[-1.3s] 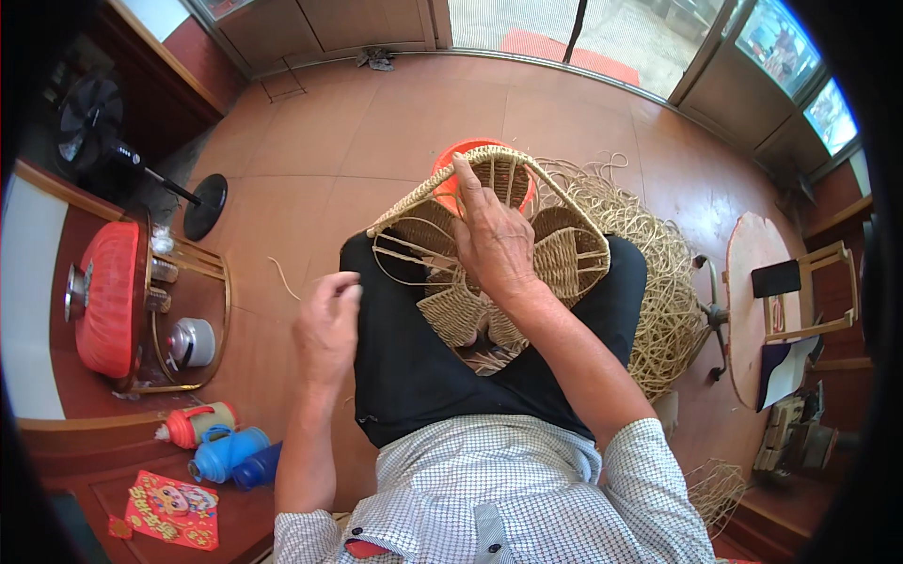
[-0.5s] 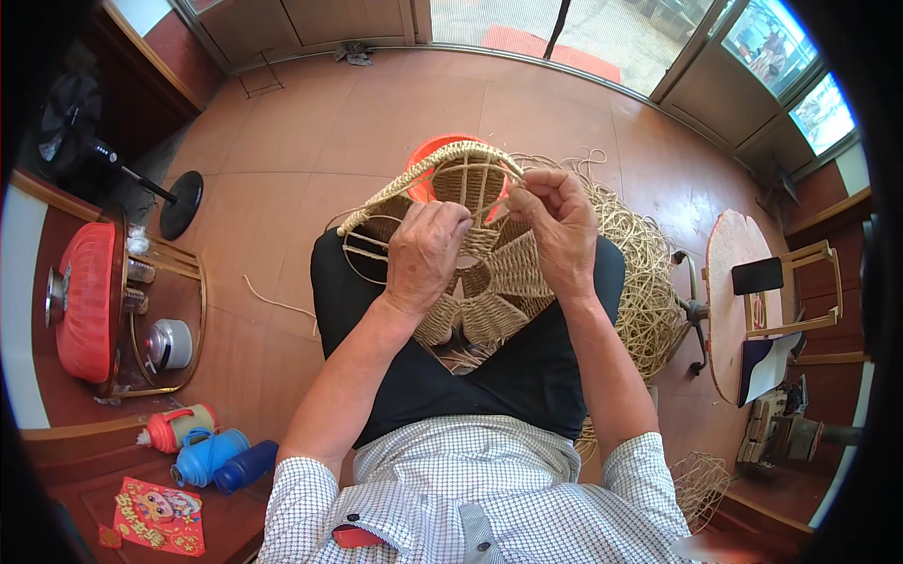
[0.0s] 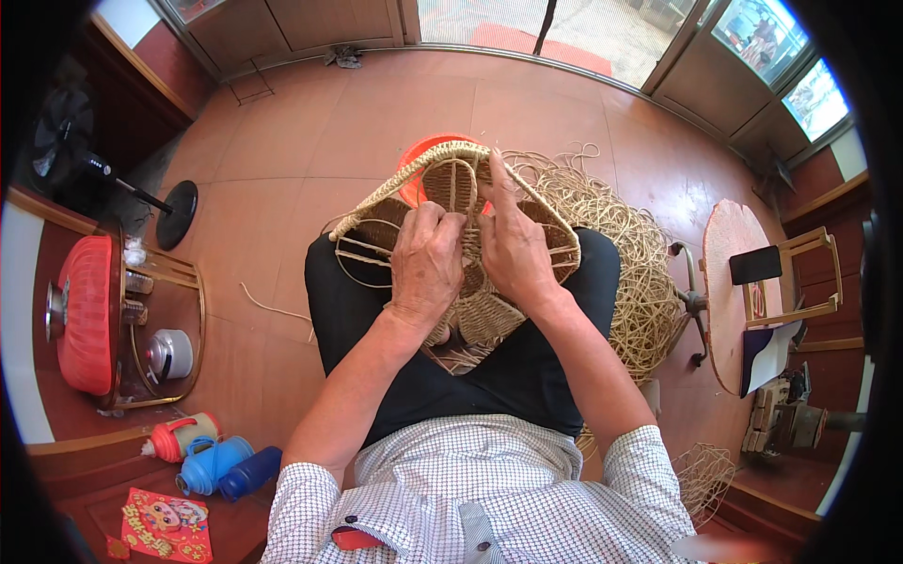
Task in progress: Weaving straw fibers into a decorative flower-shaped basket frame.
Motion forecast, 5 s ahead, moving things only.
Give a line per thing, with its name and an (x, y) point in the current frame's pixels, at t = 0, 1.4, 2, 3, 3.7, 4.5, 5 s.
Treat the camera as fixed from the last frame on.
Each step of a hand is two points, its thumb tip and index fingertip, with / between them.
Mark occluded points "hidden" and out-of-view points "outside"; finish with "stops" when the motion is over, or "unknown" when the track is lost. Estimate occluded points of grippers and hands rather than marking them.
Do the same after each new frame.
woven flower-pattern basket frame: (463, 254) (475, 258) (481, 259) (455, 255) (455, 255) (464, 253) (463, 254)
long straw weaving strand: (468, 172) (624, 324) (594, 374) (497, 199) (501, 185) (318, 241) (277, 310)
left hand: (456, 232)/(461, 220) (494, 231)/(498, 224) (494, 212)/(497, 204) (426, 196)/(425, 185) (456, 196)/(459, 184) (219, 264)/(206, 236) (135, 453)/(137, 455)
right hand: (486, 216)/(502, 150) (743, 440)/(740, 436) (697, 490)/(693, 490) (472, 261)/(468, 222) (468, 263)/(461, 223) (425, 232)/(437, 235) (421, 226)/(431, 230)

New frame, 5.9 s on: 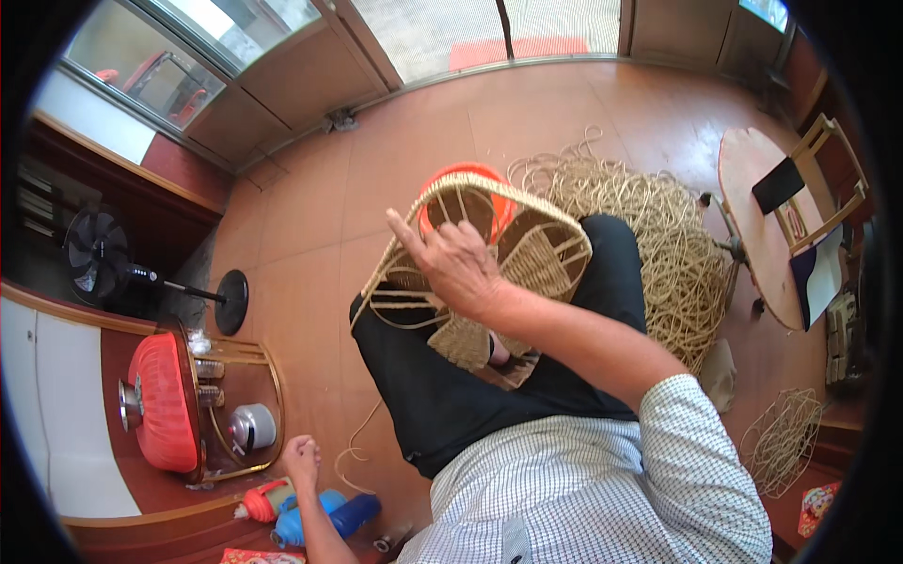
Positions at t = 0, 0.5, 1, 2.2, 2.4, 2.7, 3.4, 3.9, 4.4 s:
long straw weaving strand: (367, 419) (395, 261) (467, 214) (461, 211) (511, 224) (606, 222) (676, 312) (631, 253) (509, 220)
left hand: (308, 443)/(309, 440) (404, 316)/(405, 309) (457, 258)/(456, 249) (471, 253)/(468, 242) (493, 249)/(494, 235) (505, 246)/(504, 239) (503, 235)/(493, 227) (504, 228)/(493, 218) (462, 243)/(455, 239)
right hand: (433, 251)/(394, 210) (436, 246)/(429, 219) (509, 215)/(509, 209) (489, 237)/(497, 181) (548, 225)/(536, 189) (705, 212)/(708, 192) (814, 383)/(808, 387) (754, 315)/(766, 302) (561, 276)/(561, 254)

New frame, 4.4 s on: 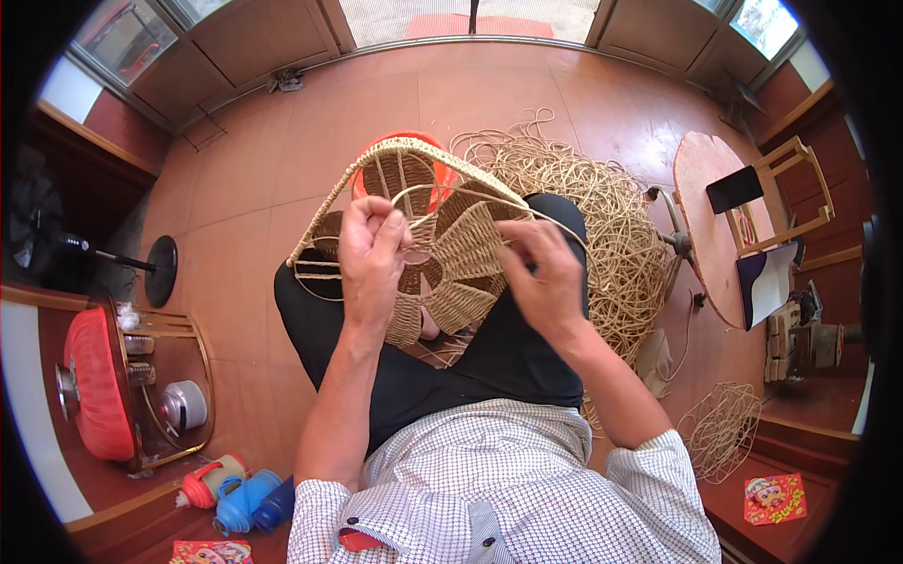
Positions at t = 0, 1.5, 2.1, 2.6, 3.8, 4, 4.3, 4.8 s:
long straw weaving strand: (451, 189) (320, 348) (350, 363) (379, 372) (465, 323) (471, 315) (474, 307) (424, 283)
left hand: (398, 210)/(391, 205) (228, 499)/(230, 506) (285, 517)/(284, 524) (303, 512)/(298, 521) (435, 192)/(430, 183) (426, 205)/(417, 199) (378, 212)/(372, 205) (384, 170)/(383, 162)
right hand: (502, 252)/(503, 229) (442, 215)/(444, 212) (445, 216)/(443, 211) (442, 211)/(441, 210) (439, 217)/(440, 204) (438, 224)/(442, 208) (435, 230)/(439, 210) (415, 255)/(407, 209)

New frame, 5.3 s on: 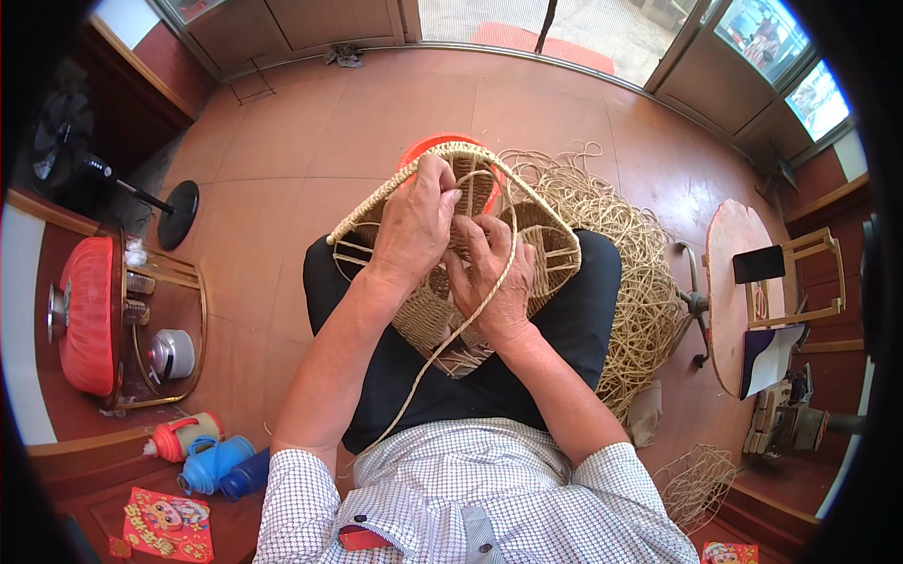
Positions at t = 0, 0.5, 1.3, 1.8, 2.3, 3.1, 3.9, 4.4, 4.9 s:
long straw weaving strand: (480, 310) (474, 307) (269, 269) (249, 332) (293, 397) (584, 264) (477, 297) (349, 289) (256, 273)
left hand: (455, 191)/(442, 180) (412, 221)/(408, 198) (138, 327)/(136, 331) (128, 476)/(129, 476) (234, 396)/(235, 401) (546, 294)/(542, 281) (369, 296)/(356, 297) (286, 301)/(279, 304) (164, 336)/(164, 335)
right hand: (452, 259)/(461, 218) (446, 240)/(442, 216) (416, 226)/(428, 231) (419, 220)/(425, 211) (415, 209)/(390, 155) (632, 223)/(632, 192) (670, 413)/(675, 419) (431, 239)/(443, 230) (415, 219)/(421, 210)

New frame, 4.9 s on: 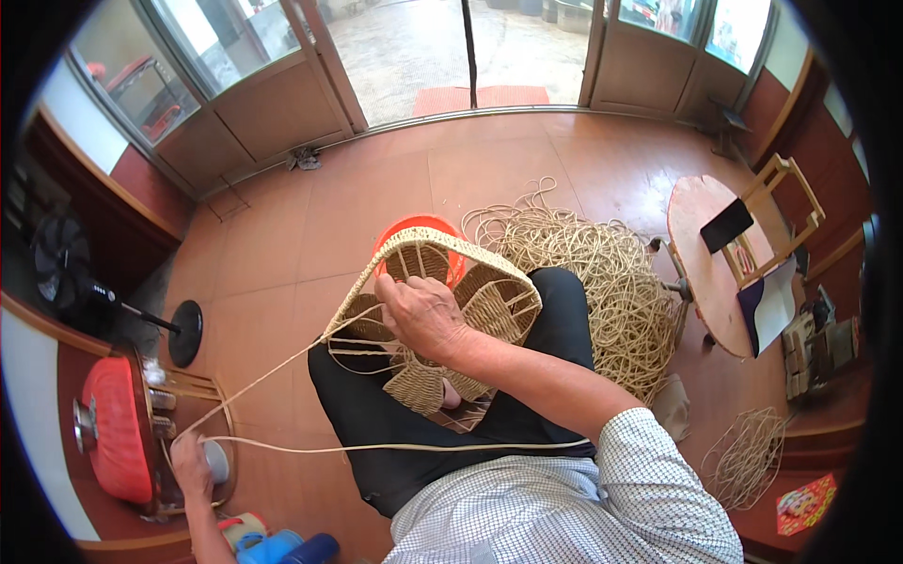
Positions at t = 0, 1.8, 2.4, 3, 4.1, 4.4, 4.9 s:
long straw weaving strand: (268, 376) (432, 244) (430, 248) (417, 254) (610, 307) (618, 311) (612, 332)
left hand: (197, 441)/(196, 441) (417, 302)/(418, 294) (424, 301)/(423, 290) (421, 303)/(420, 293) (462, 286)/(456, 284) stops
right hand: (390, 305)/(392, 296) (470, 249)/(470, 246) (450, 288)/(441, 233) (444, 286)/(437, 224) (750, 333)/(756, 329) (749, 336)/(750, 341) (750, 375)/(748, 382)

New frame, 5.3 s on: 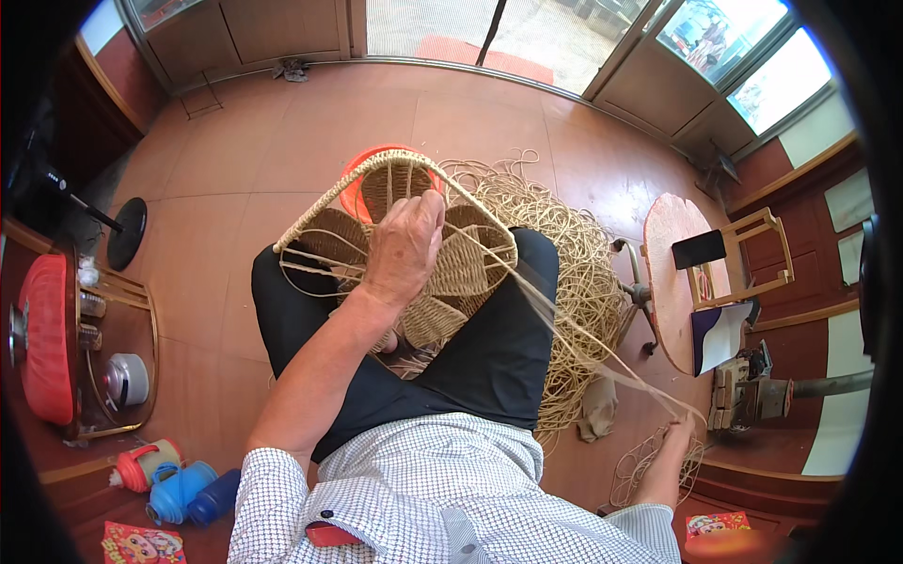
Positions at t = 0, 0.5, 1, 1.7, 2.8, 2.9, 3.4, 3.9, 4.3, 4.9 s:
long straw weaving strand: (578, 338) (541, 271) (455, 204) (283, 299) (365, 340) (380, 312) (448, 287) (429, 236) (433, 231) (435, 245)
left hand: (439, 221)/(435, 215) (440, 214)/(440, 198) (418, 206)/(409, 205) (104, 367)/(112, 380) (288, 377)/(280, 359) (352, 377)/(350, 354) (407, 223)/(410, 214) (398, 204)/(392, 197) (361, 207)/(356, 203) (388, 180)/(385, 174)
right hand: (686, 406)/(681, 411) (645, 378)/(651, 375) (491, 257)/(498, 234) (436, 226)/(442, 220) (442, 220)/(445, 215) (440, 219)/(448, 217) (431, 225)/(436, 215) (422, 235)/(438, 220) (415, 247)/(410, 221) (393, 258)/(399, 213)

